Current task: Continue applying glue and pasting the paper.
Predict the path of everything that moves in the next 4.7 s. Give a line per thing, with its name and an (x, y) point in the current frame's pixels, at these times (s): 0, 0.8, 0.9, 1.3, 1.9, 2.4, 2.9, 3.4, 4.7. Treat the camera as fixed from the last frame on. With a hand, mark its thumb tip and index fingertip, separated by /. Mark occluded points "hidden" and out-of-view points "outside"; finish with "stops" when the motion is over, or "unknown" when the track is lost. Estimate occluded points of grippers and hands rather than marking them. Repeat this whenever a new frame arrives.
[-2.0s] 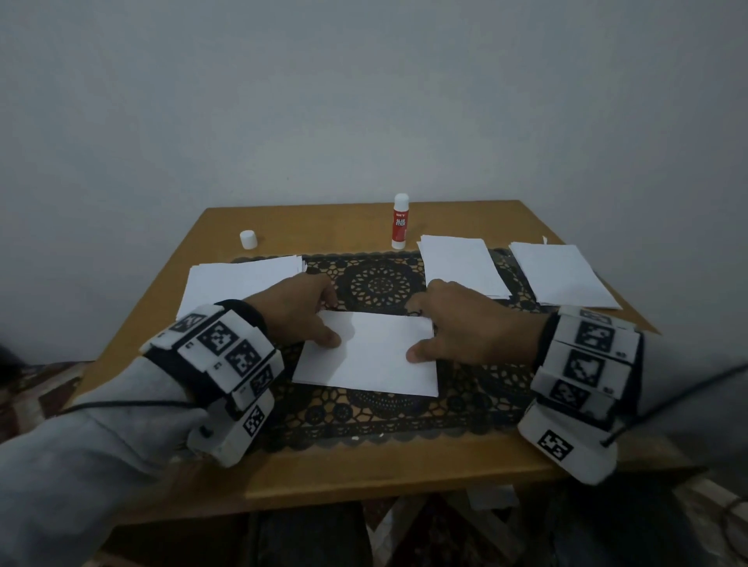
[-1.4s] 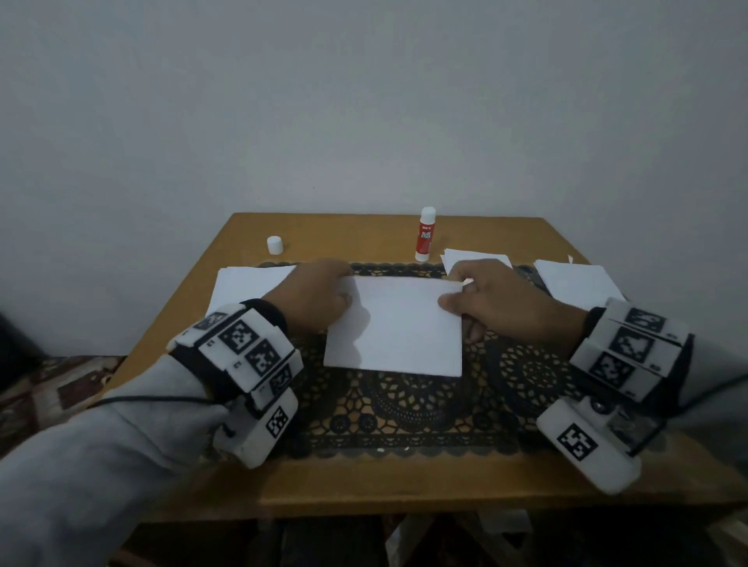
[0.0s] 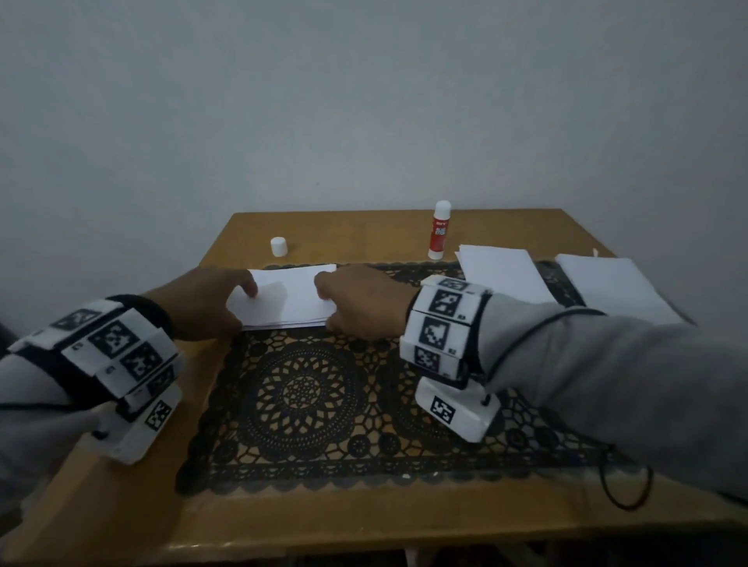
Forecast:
white paper sheet: (503, 274) (503, 274) (503, 274) (503, 274) (503, 274) (503, 274) (522, 281) (526, 279) (487, 293)
left hand: (245, 328)/(256, 290) (478, 286)/(484, 268) (504, 290)/(507, 268) (505, 304)/(499, 280) (505, 307)/(503, 288) (510, 310)/(503, 289) (507, 292)/(511, 293) (496, 281)/(498, 287) (459, 280)/(464, 281)
right hand: (324, 318)/(323, 292) (520, 265)/(524, 271) (517, 265)/(520, 268) (519, 271)/(518, 272) (529, 269)/(528, 273) (547, 263)/(551, 264) (567, 258)/(569, 269) (561, 253)/(568, 264) (555, 260)/(569, 269)

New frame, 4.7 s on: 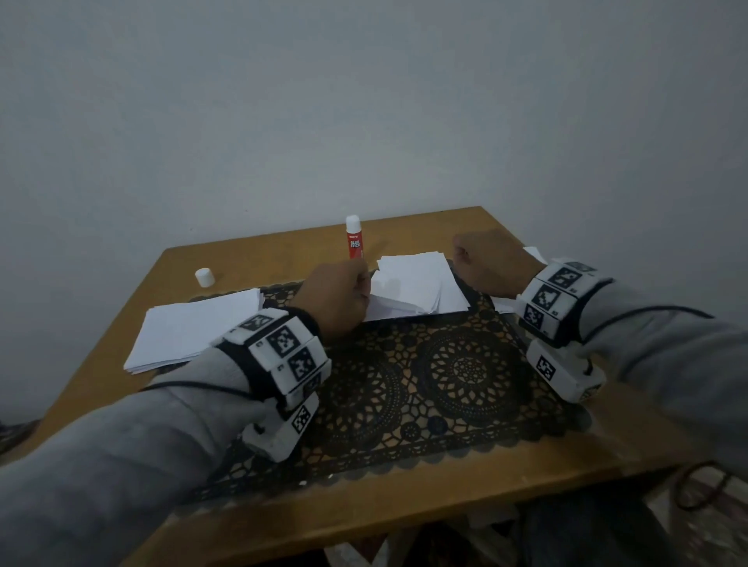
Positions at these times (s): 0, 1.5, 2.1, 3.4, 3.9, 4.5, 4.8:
white paper sheet: (388, 298) (361, 350) (344, 379) (353, 378) stops
red and white glue stick: (354, 241) (354, 241) (354, 241) (356, 236) (358, 258) (303, 314) (284, 332)
left hand: (363, 289)/(366, 289) (285, 322)/(311, 326) (282, 350)/(316, 348) (308, 379)/(326, 352) (303, 385)/(324, 348) (356, 463)/(352, 371) (356, 465)/(352, 373)
right hand: (459, 257)/(466, 265) (432, 301)/(445, 282) (429, 284)/(443, 279) (352, 250)/(369, 251) (361, 256)/(367, 262) (293, 301)/(307, 298) (266, 334)/(280, 316)

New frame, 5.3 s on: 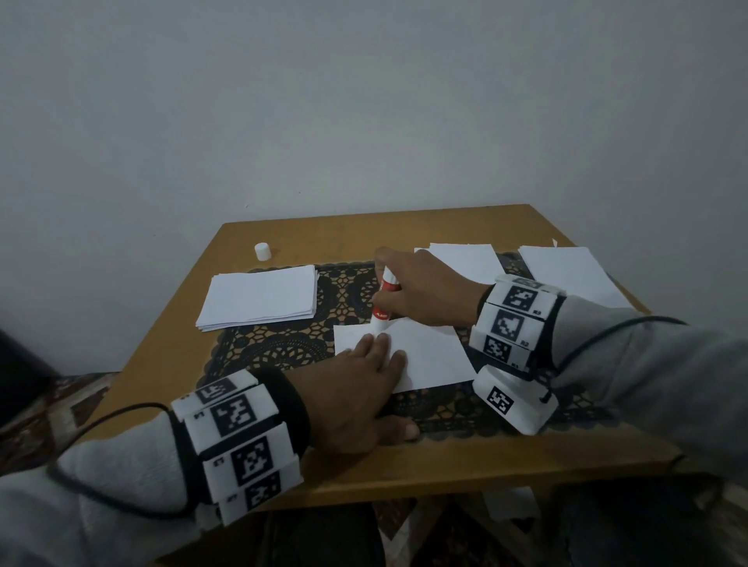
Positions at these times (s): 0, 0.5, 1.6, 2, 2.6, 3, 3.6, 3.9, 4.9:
white paper sheet: (409, 353) (409, 353) (409, 353) (409, 353) (400, 352) (353, 348) (366, 340) (370, 354) (368, 340)
red and white glue stick: (385, 298) (441, 292) (447, 303) (466, 335) (506, 312) (467, 295) (401, 274) (386, 279) (408, 349)
left hand: (415, 431)/(410, 349) (410, 384)/(409, 356) (399, 355)/(427, 329) (411, 358)/(428, 325) (404, 353)/(390, 326) (347, 334)/(371, 276) (353, 327)/(356, 292) (362, 348)/(357, 312) (370, 296)/(379, 278)
right hand: (369, 293)/(377, 276) (425, 287)/(434, 273) (432, 298)/(441, 289) (440, 333)/(447, 319) (482, 304)/(497, 300) (447, 284)/(459, 280) (390, 274)/(399, 264) (378, 275)/(387, 264) (387, 347)/(399, 337)

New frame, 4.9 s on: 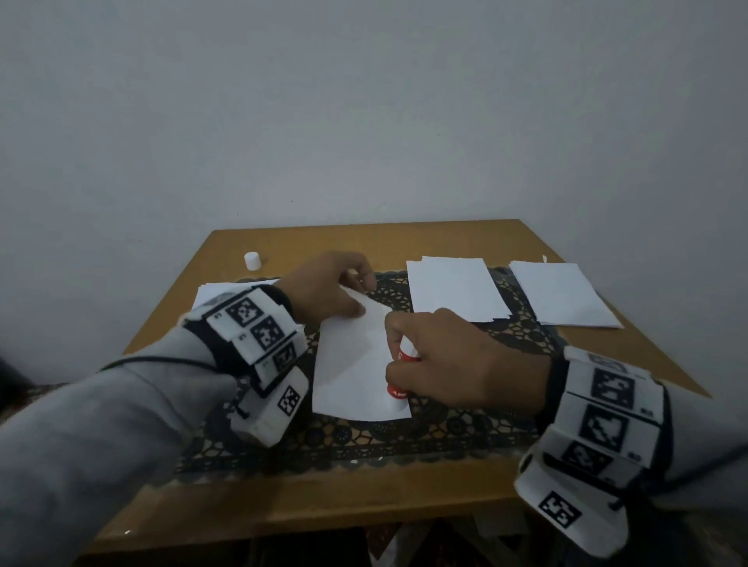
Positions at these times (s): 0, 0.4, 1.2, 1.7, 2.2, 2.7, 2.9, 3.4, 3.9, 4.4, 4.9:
white paper sheet: (360, 357) (367, 372) stops
red and white glue stick: (402, 369) (435, 314) (404, 314) (436, 357) (408, 238) (357, 245) (359, 245) (378, 245) stops
left hand: (362, 311)/(372, 292) (318, 355)/(360, 354) (353, 372)/(360, 351) (359, 381)/(366, 347) (359, 377)/(362, 352) (358, 367)/(361, 359) (354, 360)/(362, 356) (356, 350)/(363, 356) stops
right hand: (379, 365)/(391, 354) (413, 301)/(428, 304) (397, 309)/(406, 304) (424, 355)/(436, 350) (417, 241)/(420, 242) (372, 257)/(380, 241) (370, 256)/(380, 237) (517, 267)/(516, 261) (529, 318)/(532, 304) (552, 303)/(573, 304) (549, 304)/(569, 307)

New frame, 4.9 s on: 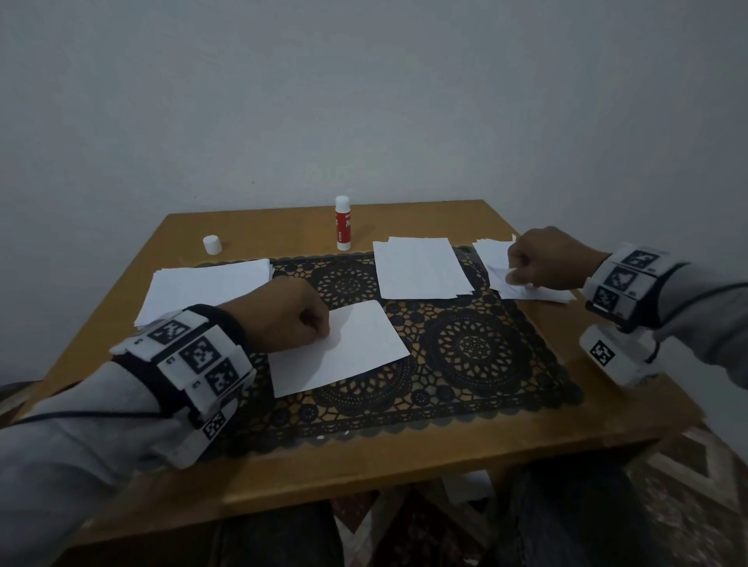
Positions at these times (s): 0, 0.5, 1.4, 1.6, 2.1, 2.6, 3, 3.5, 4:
white paper sheet: (514, 270) (517, 272) (446, 220) (385, 244) (336, 307) (332, 339) stops
left hand: (322, 328)/(331, 334) (319, 326)/(331, 331) (328, 304)/(334, 278) (327, 266)/(320, 256) (279, 308)/(262, 325) (273, 340)/(257, 356) (277, 343)/(258, 359) (280, 347)/(261, 350) (297, 369)/(307, 316)
right hand: (508, 279)/(527, 281) (507, 266)/(535, 275) (477, 196)/(489, 200) (435, 189)/(447, 201) (394, 297)/(410, 300) (382, 322)/(400, 326) (381, 326)/(401, 328) (380, 332)/(400, 326) (331, 471)/(321, 376)

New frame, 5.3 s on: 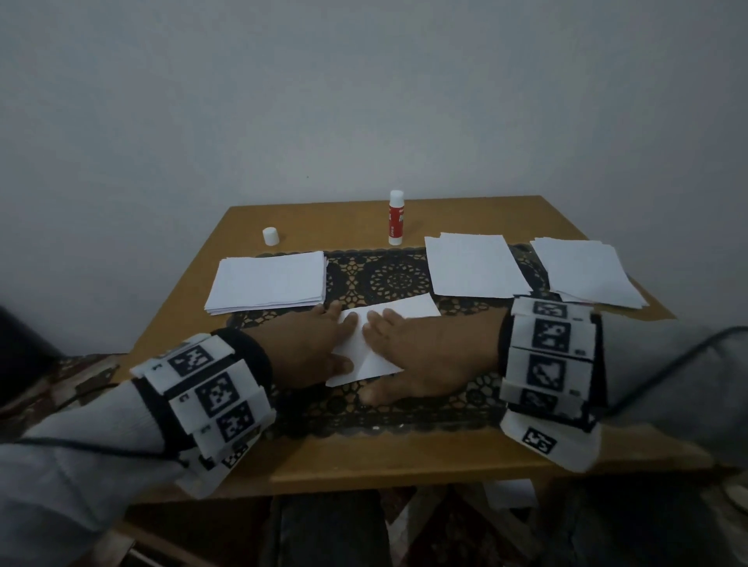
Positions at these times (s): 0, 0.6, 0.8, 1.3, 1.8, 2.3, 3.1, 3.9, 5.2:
white paper sheet: (383, 336) (383, 336) (383, 336) (383, 336) (383, 336) (383, 336) (383, 336) (388, 337) (302, 264)
left hand: (355, 360)/(358, 307) (353, 359)/(352, 305) (353, 359)/(352, 306) (395, 379)/(397, 329) (389, 359)/(382, 309) (402, 422)/(392, 350) (403, 413)/(383, 343) (394, 356)/(372, 304) (263, 244)/(256, 220)
right hand: (370, 390)/(373, 319) (389, 408)/(383, 328) (414, 387)/(407, 319) (427, 358)/(412, 310) (430, 371)/(416, 315) (429, 369)/(415, 313) (431, 370)/(415, 315) (429, 370)/(414, 313) (363, 269)/(376, 275)

